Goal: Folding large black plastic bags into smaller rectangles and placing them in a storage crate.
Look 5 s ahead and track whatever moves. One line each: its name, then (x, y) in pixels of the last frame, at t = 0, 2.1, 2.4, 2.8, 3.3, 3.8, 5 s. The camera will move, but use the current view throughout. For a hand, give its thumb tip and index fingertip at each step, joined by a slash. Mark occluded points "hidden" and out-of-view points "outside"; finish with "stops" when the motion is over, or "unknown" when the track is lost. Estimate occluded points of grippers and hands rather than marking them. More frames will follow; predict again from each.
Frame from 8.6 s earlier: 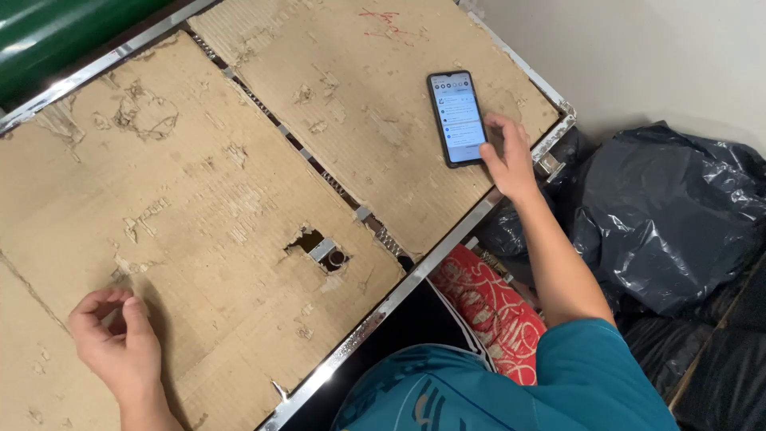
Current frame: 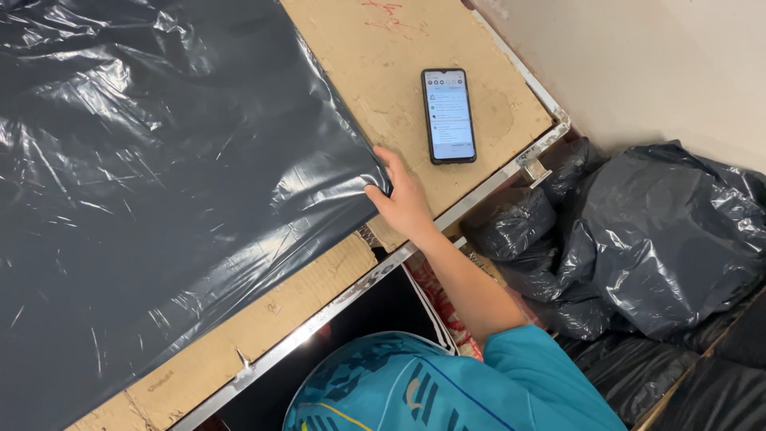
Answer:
large black plastic bag: (162, 180) (164, 193) (147, 226) (163, 226) (179, 227) (188, 206) (205, 238)
right hand: (370, 187)/(377, 144) (373, 183)/(367, 160) (380, 193)/(372, 175) (347, 147)/(344, 132) (239, 17)/outside outside (254, 29)/(253, 24)

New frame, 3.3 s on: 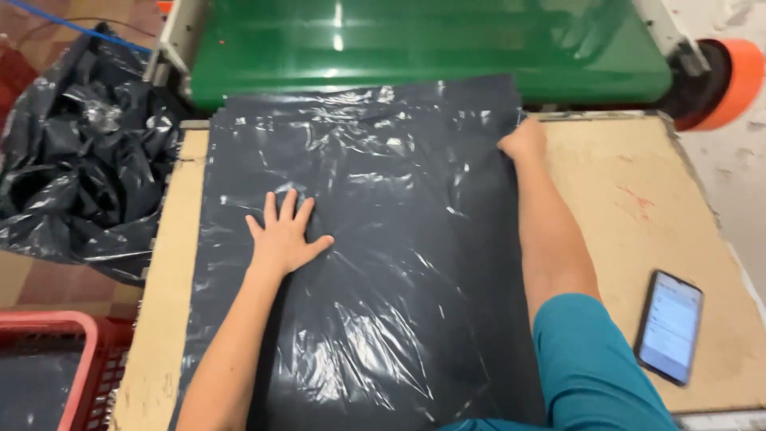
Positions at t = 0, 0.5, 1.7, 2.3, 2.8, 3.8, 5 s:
large black plastic bag: (365, 263) (383, 253) (385, 289) (384, 304) (383, 303) (451, 296) outside
left hand: (330, 239)/(311, 203) (242, 162)/(264, 184) (217, 191)/(211, 184) (238, 412)/(215, 378) (330, 343)/(306, 287) (347, 324)/(350, 328) outside
right hand: (500, 144)/(521, 124) (501, 129)/(507, 119) (522, 165)/(523, 161) (545, 357)/(549, 328) (426, 276)/(447, 236) (489, 363)/(444, 356) outside/(98, 423)

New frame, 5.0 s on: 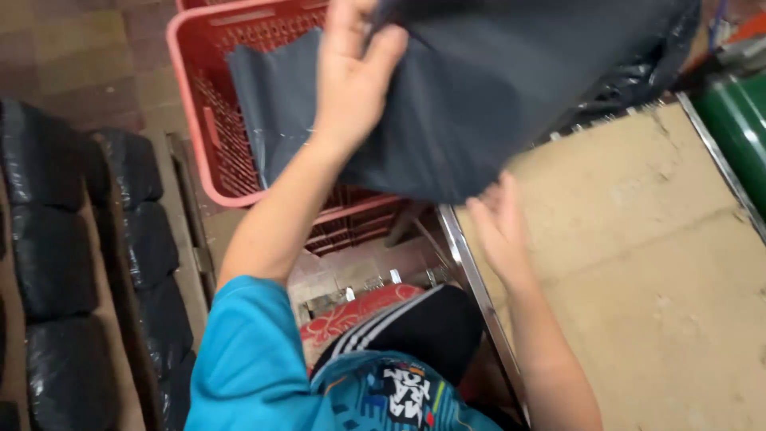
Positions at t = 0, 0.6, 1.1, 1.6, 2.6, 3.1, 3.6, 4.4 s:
large black plastic bag: (491, 84) (305, 90) hidden hidden hidden hidden hidden hidden
left hand: (400, 31)/(387, 3) (259, 92)/(234, 83) (485, 140)/(493, 124) (629, 264)/(635, 250) (622, 271)/(623, 267) stops
right hand: (472, 201)/(497, 170) (364, 142)/(369, 113) (556, 377)/(565, 364) outside outside outside outside outside

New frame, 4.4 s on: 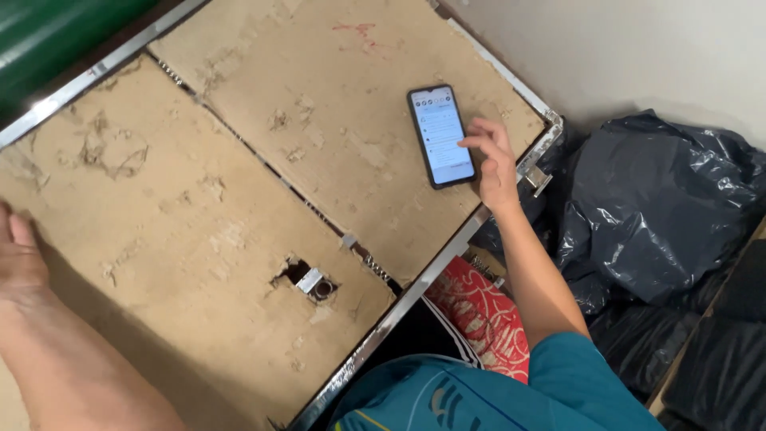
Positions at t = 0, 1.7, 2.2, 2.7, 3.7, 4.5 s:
large black plastic bag: hidden (139, 421) outside (69, 268) (153, 314) (185, 337)
right hand: (494, 165)/(459, 147) (425, 287)/(419, 284) (257, 138)/(284, 129) (340, 183)/(354, 171) (191, 74)/(187, 51) (253, 140)/(252, 129)

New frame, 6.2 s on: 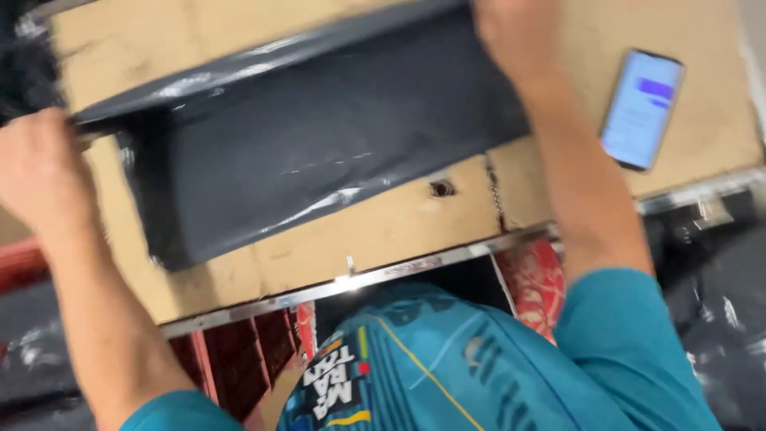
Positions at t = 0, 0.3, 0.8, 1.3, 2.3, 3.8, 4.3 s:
large black plastic bag: (317, 132) (325, 144) (324, 148) (314, 149) (307, 148) (408, 142) (413, 141)
left hand: (64, 130)/(72, 132) (125, 241)/(139, 239) (196, 283)/(180, 282) (319, 134)/(296, 94) (240, 260)/(226, 245) (303, 163)/(299, 164) (334, 139)/(318, 144)

